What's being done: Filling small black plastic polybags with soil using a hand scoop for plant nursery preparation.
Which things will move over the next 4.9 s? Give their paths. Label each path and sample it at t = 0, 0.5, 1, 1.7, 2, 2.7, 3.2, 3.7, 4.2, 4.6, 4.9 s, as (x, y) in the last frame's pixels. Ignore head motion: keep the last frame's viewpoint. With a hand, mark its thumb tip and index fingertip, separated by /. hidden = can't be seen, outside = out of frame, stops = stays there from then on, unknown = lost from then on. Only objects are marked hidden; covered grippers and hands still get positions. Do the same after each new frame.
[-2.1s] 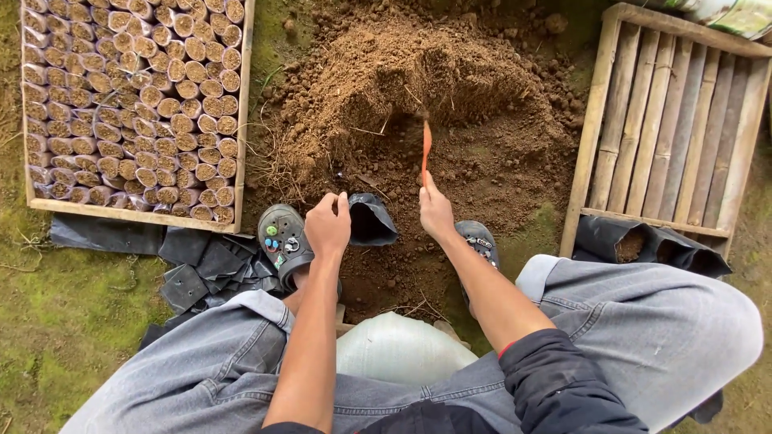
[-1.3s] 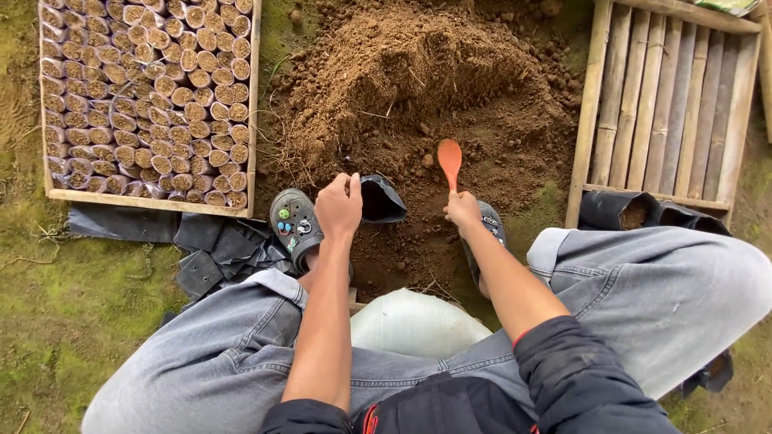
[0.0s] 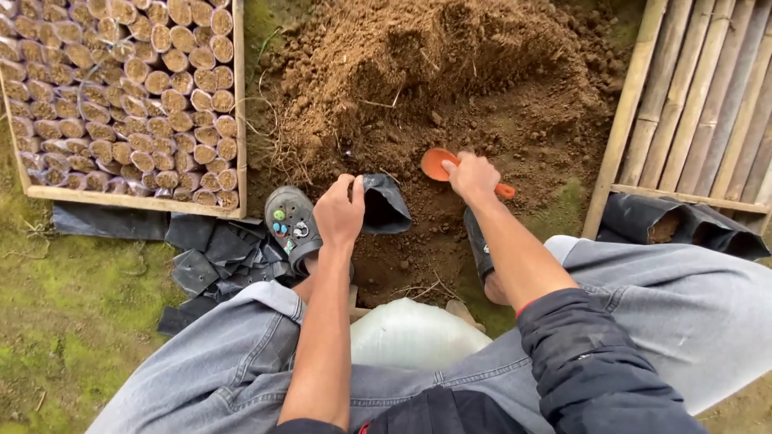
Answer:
orange plastic scoop: (458, 172) (457, 165) (440, 172) (452, 184) (445, 179) (471, 172) (489, 166) (470, 190) (424, 189) (431, 198) (398, 212)
left hand: (357, 178)/(356, 183) (358, 177)/(356, 181) (334, 171)/(343, 183) (298, 227)/(335, 250) (413, 126)/(431, 171) (515, 26)/(513, 90) (414, 177)/(430, 224) (288, 177)/(307, 205) (343, 165)/(357, 189) (361, 220)/(355, 200) (367, 243)/(351, 235)
right hand: (443, 163)/(455, 167) (449, 157)/(454, 167) (444, 198)/(444, 160) (456, 180)/(456, 200) (447, 177)/(450, 196) (449, 146)/(442, 171) (487, 180)/(495, 163) (469, 202)/(458, 197) (428, 198)/(421, 197) (438, 205)/(431, 204) (413, 224)/(409, 214)

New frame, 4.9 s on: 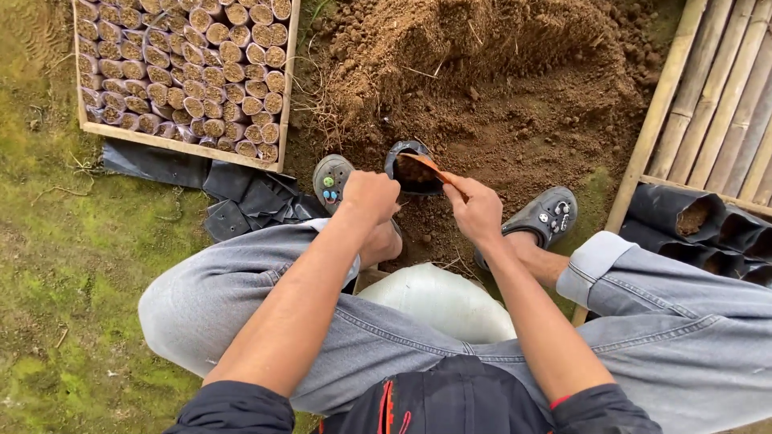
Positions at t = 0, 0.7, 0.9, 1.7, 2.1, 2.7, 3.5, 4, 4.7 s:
orange plastic scoop: (435, 171) (459, 169) (459, 167) (479, 131) (467, 149) (467, 155) (449, 189) (430, 200) (485, 133)
open black polybag: (413, 169) (418, 168) (420, 174) (414, 178) (401, 182) (402, 180) (414, 186) (408, 186) (415, 192)
left hand: (400, 204)/(384, 196) (396, 171)/(383, 185) (394, 180)/(384, 191) (416, 182)/(395, 179) (386, 219)/(373, 207) (385, 213)/(381, 211) (390, 202)/(388, 200) (388, 220)/(383, 220) (401, 198)/(386, 184)
right hand: (449, 184)/(446, 175) (454, 183)/(450, 193) (454, 180)/(451, 191) (475, 158)/(481, 137) (469, 161)/(461, 161) (473, 164)/(460, 170) (459, 196)/(448, 200) (443, 212)/(441, 203) (484, 160)/(490, 142)

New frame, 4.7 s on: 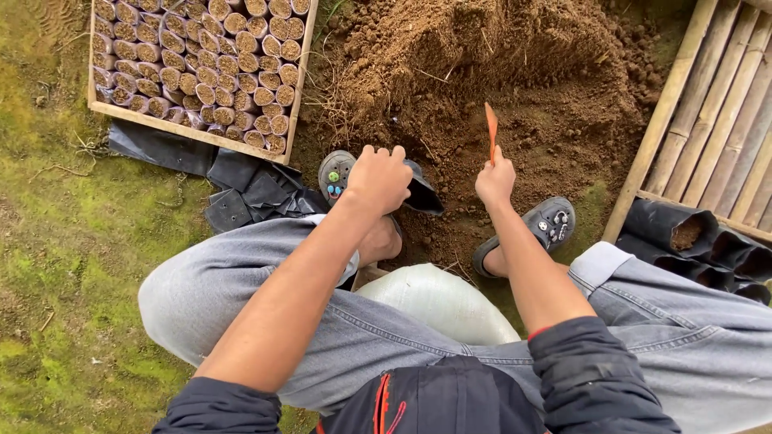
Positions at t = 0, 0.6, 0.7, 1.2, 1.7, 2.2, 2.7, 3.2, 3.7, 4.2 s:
orange plastic scoop: (492, 137) (484, 152) (464, 158) (462, 162) (442, 194) (489, 127) (458, 150) (452, 168) (443, 195) (486, 129)
left hand: (409, 194)/(395, 179) (421, 195)/(403, 186) (419, 199)/(405, 185) (414, 161)/(395, 148) (406, 176)/(390, 169) (408, 180)/(395, 170) (415, 176)/(404, 164) (410, 167)/(397, 153) (404, 168)/(391, 158) (400, 170)/(389, 162)
right hand: (490, 164)/(497, 147) (488, 169)/(482, 165) (468, 172)/(461, 170) (470, 170)/(462, 182) (456, 206)/(452, 198) (489, 156)/(494, 136) (461, 167)/(455, 161) (459, 178)/(452, 181) (459, 204)/(454, 196) (484, 161)/(489, 139)

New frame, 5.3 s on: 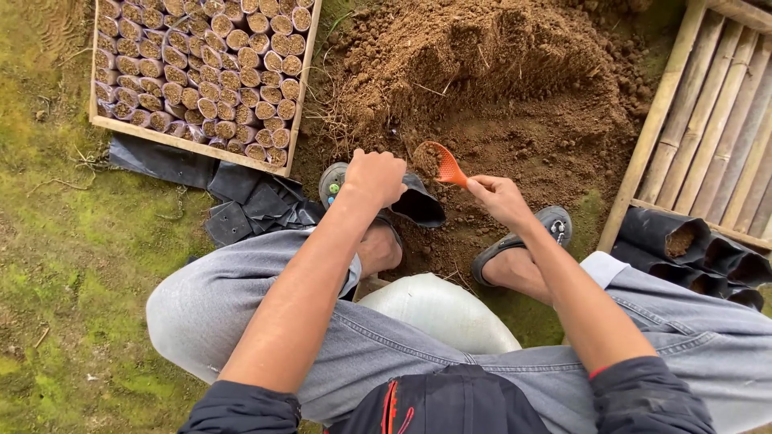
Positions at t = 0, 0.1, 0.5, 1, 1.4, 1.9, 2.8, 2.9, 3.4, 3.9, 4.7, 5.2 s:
orange plastic scoop: (456, 176) (456, 183) (462, 172) (445, 164) (441, 158) (462, 200) (444, 125) (424, 136) (424, 154) (459, 188) (445, 188) (426, 185)
left hand: (405, 186)/(395, 176) (403, 186)/(391, 178) (409, 185)/(399, 179) (407, 190)/(397, 183) (405, 189)/(393, 184) (403, 191)/(390, 186) (401, 186)/(390, 186) (400, 185)/(390, 186) (394, 185)/(389, 192) (394, 181)/(386, 186) (407, 214)/(382, 217) (387, 209)/(376, 211)
right hand: (467, 184)/(458, 184) (472, 190)/(462, 191) (476, 193)/(470, 181) (450, 183)/(449, 180) (448, 169)/(443, 171) (478, 211)/(470, 209) (438, 162)/(440, 143) (432, 174)/(428, 151) (433, 168)/(426, 163) (482, 194)/(472, 195) (429, 218)/(446, 224) (435, 216)/(438, 232)

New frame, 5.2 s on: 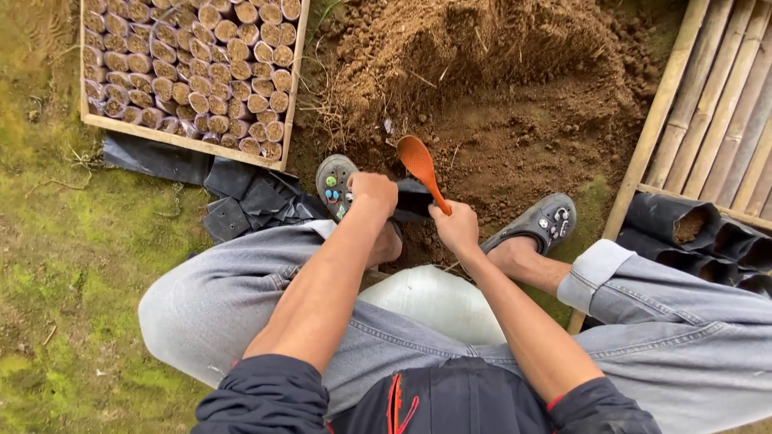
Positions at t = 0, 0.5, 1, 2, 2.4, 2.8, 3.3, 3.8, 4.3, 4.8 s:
orange plastic scoop: (426, 175) (474, 132) (444, 130) (455, 185) (474, 130) (497, 28) (519, 91) (469, 140) (463, 150) (465, 164)
open black polybag: (413, 201) (420, 204) (418, 202) (417, 206) (416, 207) (417, 208) (437, 218) (417, 203) (416, 202) (417, 210)
left hand: (388, 200)/(377, 203) (405, 201)/(378, 200) (408, 192)/(376, 196) (401, 205)/(378, 195) (393, 212)/(377, 200) (396, 216)/(378, 202) (443, 230)/(421, 218) (422, 262)/(400, 249) (432, 239)/(421, 215) (399, 190)/(382, 189)
right hand: (436, 206)/(439, 223) (475, 162)/(474, 154) (458, 155)/(450, 151) (481, 191)/(471, 200) (498, 157)/(490, 144) (495, 66)/(499, 44) (534, 125)/(529, 109) (476, 178)/(472, 157) (469, 177)/(463, 174) (491, 177)/(482, 177)

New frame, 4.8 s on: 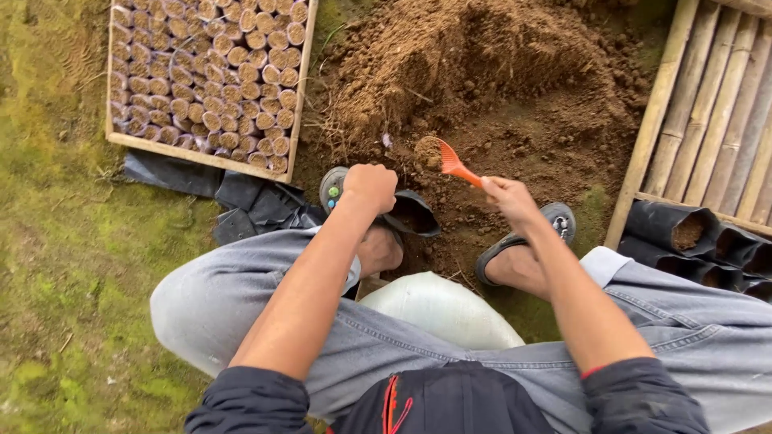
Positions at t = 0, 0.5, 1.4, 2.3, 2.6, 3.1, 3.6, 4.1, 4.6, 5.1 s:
orange plastic scoop: (457, 169) (432, 210) (451, 137) (452, 176) (444, 211) (488, 156) (445, 176) (453, 175) (433, 209) (433, 224)
right hand: (482, 180)/(475, 181) (472, 222)/(462, 213) (450, 172)/(452, 153) (485, 180)/(473, 186) (481, 219)/(473, 216) (513, 187)/(504, 176) (457, 195)/(456, 189) (477, 182)/(472, 182) (472, 219)/(462, 210) (466, 230)/(459, 224)

